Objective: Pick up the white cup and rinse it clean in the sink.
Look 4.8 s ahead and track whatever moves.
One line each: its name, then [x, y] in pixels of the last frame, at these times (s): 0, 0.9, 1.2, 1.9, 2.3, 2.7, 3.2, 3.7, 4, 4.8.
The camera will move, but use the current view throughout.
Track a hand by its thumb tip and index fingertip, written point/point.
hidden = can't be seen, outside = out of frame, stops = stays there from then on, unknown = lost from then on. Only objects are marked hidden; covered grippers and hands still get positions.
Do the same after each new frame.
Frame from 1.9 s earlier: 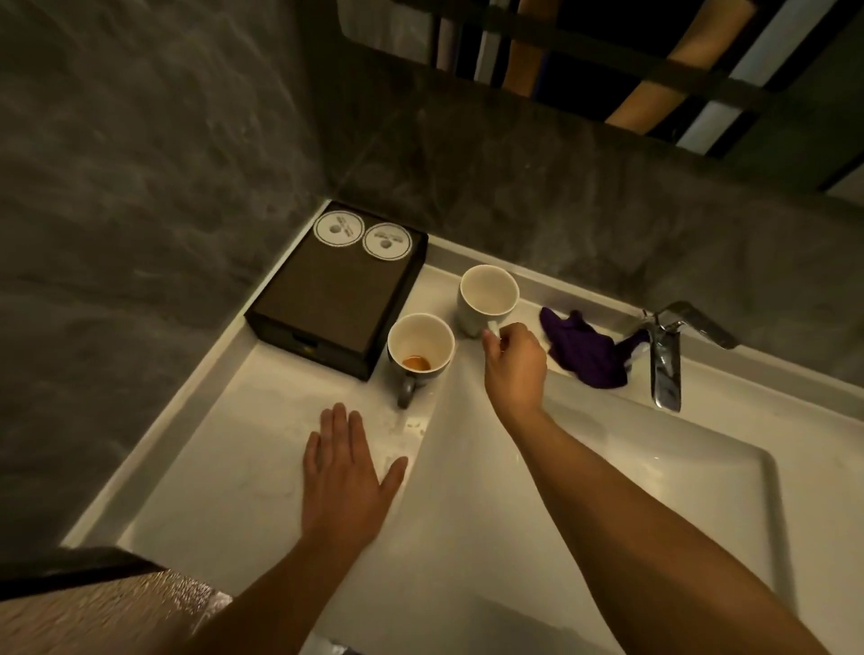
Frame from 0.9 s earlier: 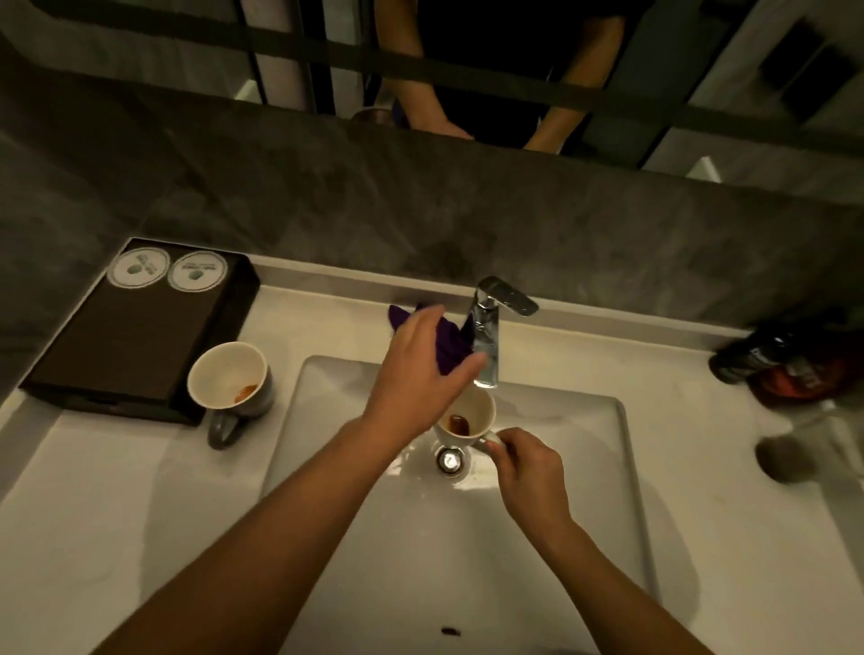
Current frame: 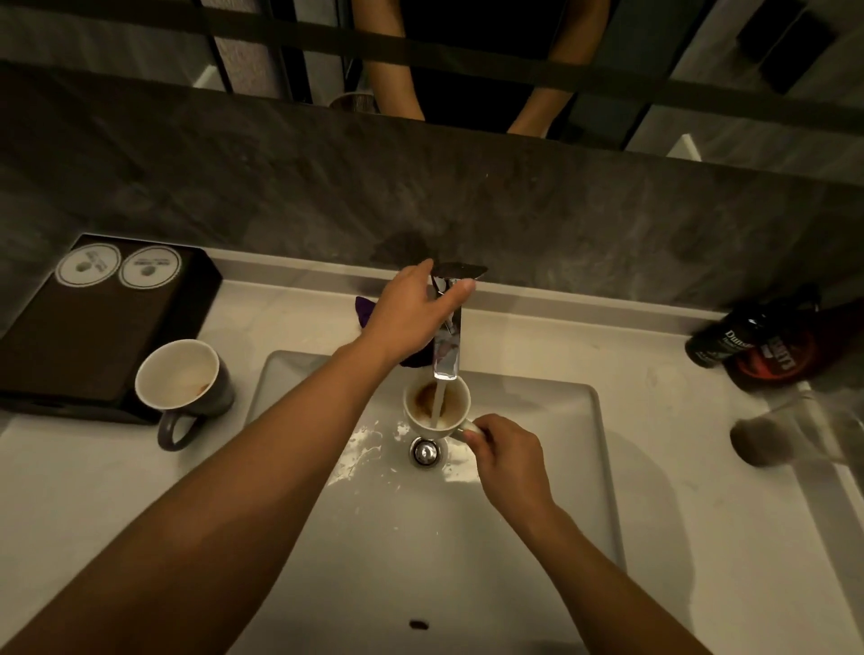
white cup: [437, 404] [443, 421] [436, 420] [445, 427] [446, 421] [447, 421] [452, 427] [445, 421] [453, 422] [453, 430]
left hand: [472, 281]/[447, 275] [445, 457]/[425, 395] [456, 452]/[428, 389] [430, 401]/[429, 391] [439, 385]/[435, 388] [435, 384]/[441, 385] [425, 383]/[443, 383] [428, 380]/[434, 385] [446, 385]/[444, 369] [441, 378]/[448, 401]
right hand: [466, 426]/[475, 445] [477, 437]/[479, 444] [474, 418]/[475, 420] [476, 401]/[457, 429] [475, 391]/[466, 418] [471, 385]/[462, 417] [473, 417]/[453, 437] [465, 392]/[465, 416] [476, 392]/[464, 442] [496, 393]/[466, 423]

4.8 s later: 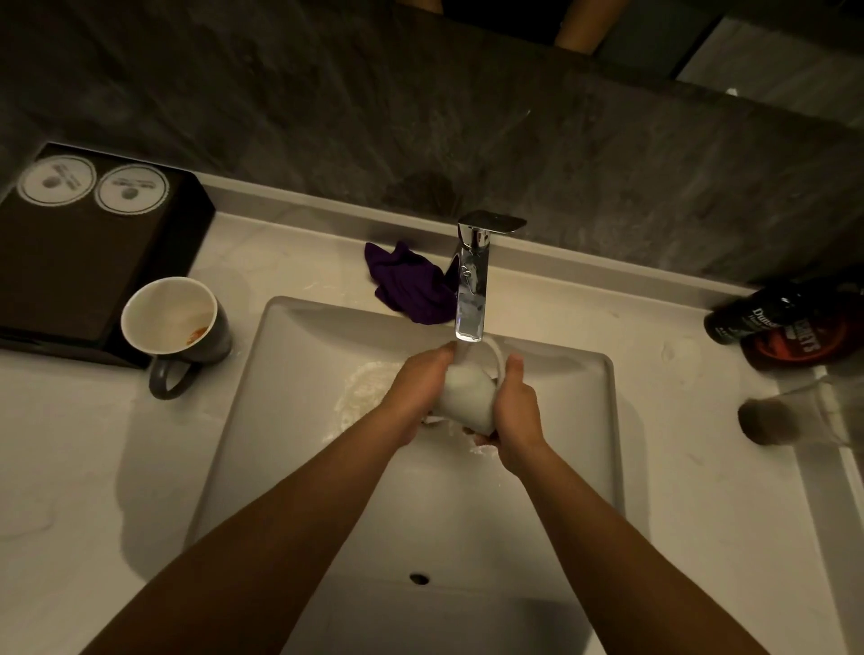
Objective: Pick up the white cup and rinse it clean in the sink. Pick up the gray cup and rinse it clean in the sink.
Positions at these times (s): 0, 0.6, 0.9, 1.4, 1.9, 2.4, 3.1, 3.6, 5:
white cup: [468, 393] [452, 406] [435, 420] [404, 435] [362, 371] [294, 264] [287, 252] stops
gray cup: [177, 324] [177, 324] [177, 324] [177, 324] [177, 324] [177, 324] [177, 324] [182, 321] [450, 384]
left hand: [459, 339]/[462, 362] [445, 340]/[441, 369] [422, 363]/[426, 388] [386, 384]/[397, 401] [297, 384]/[317, 387] [189, 431]/[128, 405] [177, 423]/[110, 387] [173, 424]/[109, 387] [458, 427]/[447, 357]
right hand: [516, 358]/[479, 387] [495, 368]/[481, 391] [477, 406]/[469, 423] [450, 423]/[442, 432] [410, 394]/[407, 391] [336, 291]/[337, 288] [240, 340]/[273, 331] [176, 372]/[200, 365] [485, 413]/[483, 410]

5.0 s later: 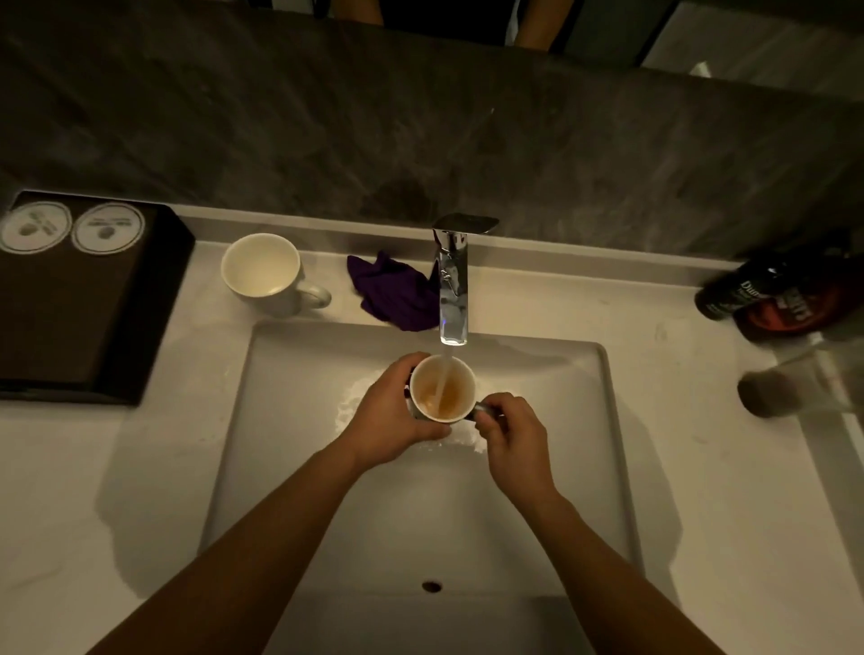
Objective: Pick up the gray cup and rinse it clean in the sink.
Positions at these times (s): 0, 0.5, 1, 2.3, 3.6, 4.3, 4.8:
gray cup: [443, 389] [450, 390] [454, 391] [449, 390] [452, 382] [445, 387] [449, 406]
left hand: [454, 431]/[437, 362] [466, 430]/[435, 369] [462, 379]/[436, 380] [444, 348]/[452, 350] [459, 355]/[445, 334] [424, 348]/[433, 354] [444, 335]/[447, 367]
right hand: [481, 414]/[478, 411] [494, 396]/[490, 396] [478, 373]/[464, 372] [477, 360]/[463, 383] [477, 347]/[461, 383] [451, 359]/[425, 395] [475, 352]/[463, 370]

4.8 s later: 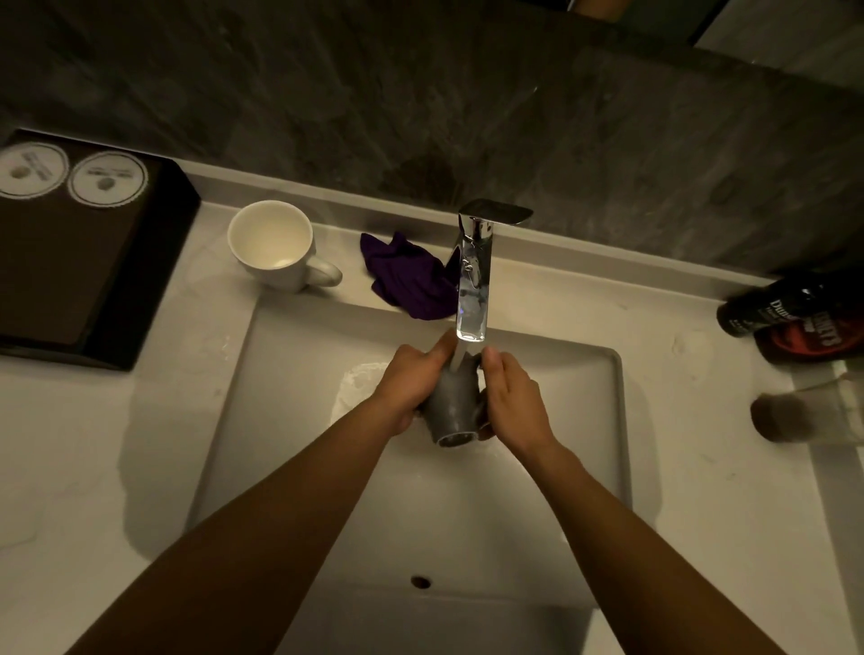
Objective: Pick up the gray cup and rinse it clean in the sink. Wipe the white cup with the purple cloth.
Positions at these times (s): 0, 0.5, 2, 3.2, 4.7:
gray cup: [455, 401] [427, 422] [171, 318] stops
purple cloth: [410, 275] [410, 275] [410, 275] [410, 275] [378, 273]
chrome faucet lever: [494, 211] [494, 211] [494, 211] [498, 226] [502, 229]
left hand: [458, 328]/[456, 360] [420, 365]/[423, 394] [147, 427]/[65, 405] [148, 427]/[62, 407] [309, 266]/[281, 189]
right hand: [489, 348]/[473, 365] [477, 404]/[458, 422] [234, 350]/[234, 348] [459, 299]/[498, 238] [385, 262]/[390, 232]

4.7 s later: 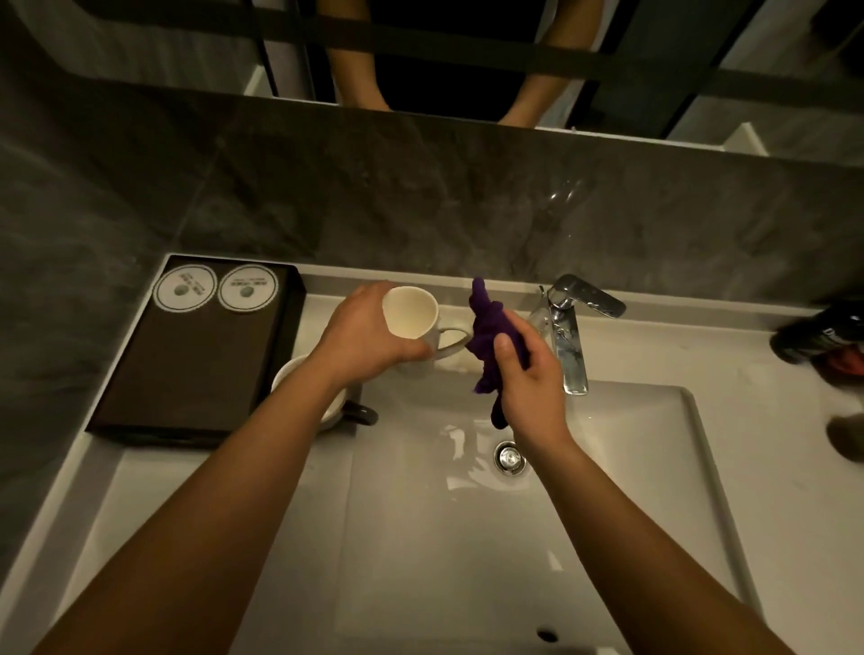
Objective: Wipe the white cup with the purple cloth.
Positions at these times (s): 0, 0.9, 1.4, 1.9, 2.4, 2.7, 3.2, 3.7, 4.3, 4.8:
white cup: [412, 321] [576, 533] [643, 644] outside outside outside outside [517, 634] [533, 641] [539, 650]
purple cloth: [493, 344] [605, 468] [711, 587] [710, 640] outside outside [586, 654] outside outside outside
left hand: [437, 344]/[403, 283] [601, 502]/[538, 417] [676, 592]/[610, 506] [669, 654]/[582, 530] outside/[512, 580] outside/[509, 604] [418, 564]/[445, 562] [429, 528]/[427, 527] [429, 521]/[430, 521] [422, 517]/[429, 499]
right hand: [503, 335]/[502, 310] [622, 454]/[578, 457] [703, 596]/[639, 563] [696, 611]/[707, 605] [603, 647]/[594, 628] outside [562, 628]/[533, 638] [580, 643]/[540, 633] outside/[547, 647] outside

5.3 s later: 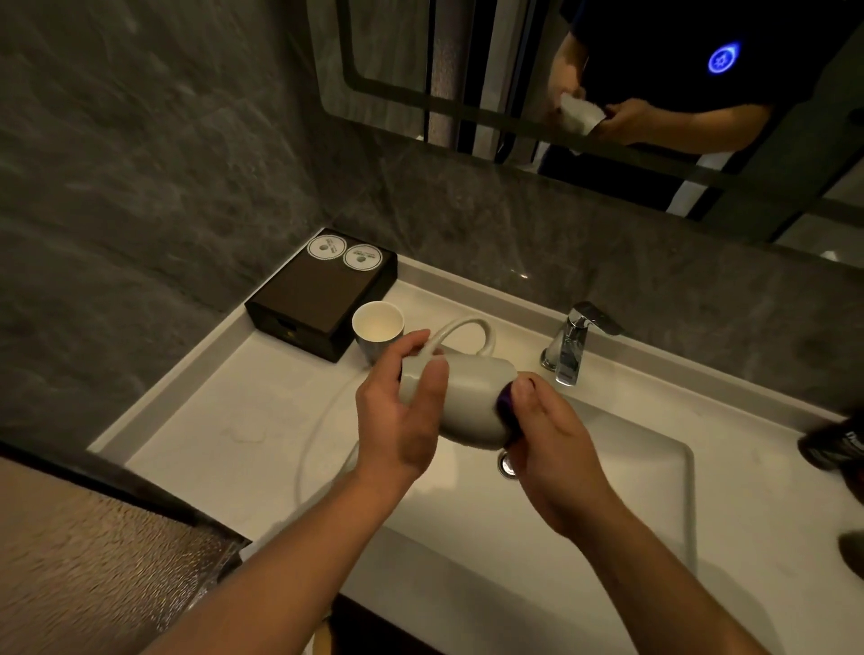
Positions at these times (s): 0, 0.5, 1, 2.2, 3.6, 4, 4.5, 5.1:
white cup: [466, 398] [461, 402] [455, 405] [459, 420] [462, 462] [431, 430] [442, 432] [443, 417]
purple cloth: [509, 409] [497, 418] [494, 432] [503, 418] [510, 395] [466, 392] [453, 398] [472, 396]
left hand: [437, 352]/[436, 331] [394, 358]/[424, 358] [431, 352]/[430, 363] [432, 384]/[430, 373] [432, 406]/[444, 425] [410, 374]/[430, 392] [427, 373]/[440, 368] [410, 367]/[431, 366]
right hand: [513, 382]/[488, 390] [502, 400]/[474, 396] [482, 426]/[463, 416] [506, 388]/[475, 383] [537, 361]/[524, 368] [453, 465]/[441, 439] [448, 419]/[446, 363] [476, 412]/[484, 357]

